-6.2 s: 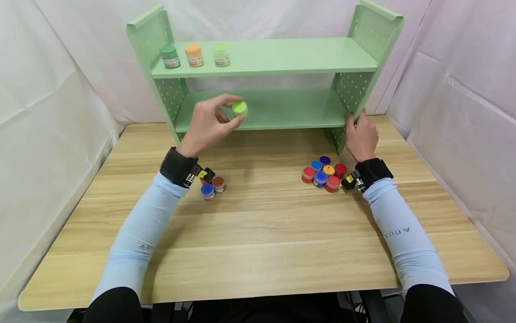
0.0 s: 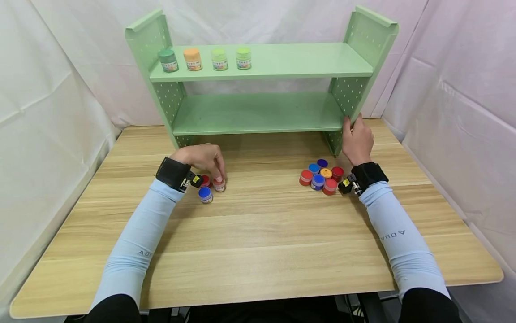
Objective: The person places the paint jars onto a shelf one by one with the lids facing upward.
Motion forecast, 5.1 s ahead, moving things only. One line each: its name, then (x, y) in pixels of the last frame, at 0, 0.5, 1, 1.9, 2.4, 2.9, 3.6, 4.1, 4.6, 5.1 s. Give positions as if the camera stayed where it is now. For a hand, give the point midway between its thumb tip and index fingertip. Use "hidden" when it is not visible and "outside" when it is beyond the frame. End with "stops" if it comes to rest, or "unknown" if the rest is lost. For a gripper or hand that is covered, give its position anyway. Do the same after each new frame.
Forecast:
brown paint jar: (219, 184) (226, 176) (231, 171) (234, 169) (234, 169) (236, 166) (238, 160) (241, 155) (244, 148) (246, 137)
left hand: (221, 180) (228, 173) (232, 167) (236, 170) (235, 171) (238, 166) (240, 162) (243, 157) (246, 149) (248, 137)

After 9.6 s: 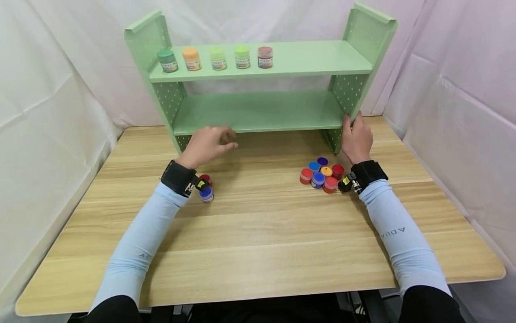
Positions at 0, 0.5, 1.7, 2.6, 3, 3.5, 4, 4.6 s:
red paint jar: (206, 180) (206, 180) (206, 180) (225, 172) (229, 171) (232, 169) stops
left hand: (235, 142) (222, 166) (210, 176) (228, 168) (231, 167) (233, 164) (233, 165) (235, 169)

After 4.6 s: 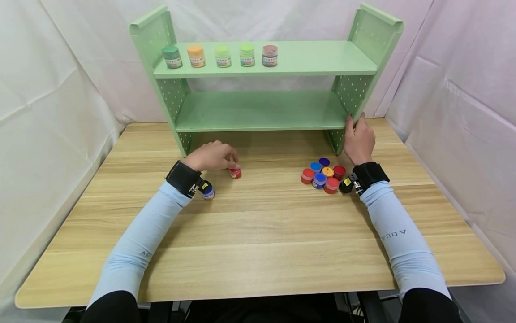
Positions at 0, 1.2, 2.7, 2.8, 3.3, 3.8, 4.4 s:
red paint jar: (235, 171) (235, 168) (250, 145) (253, 140) (271, 106) (290, 69) (298, 58)
left hand: (237, 167) (236, 170) (251, 145) (254, 141) (274, 105) (292, 68) (303, 55)

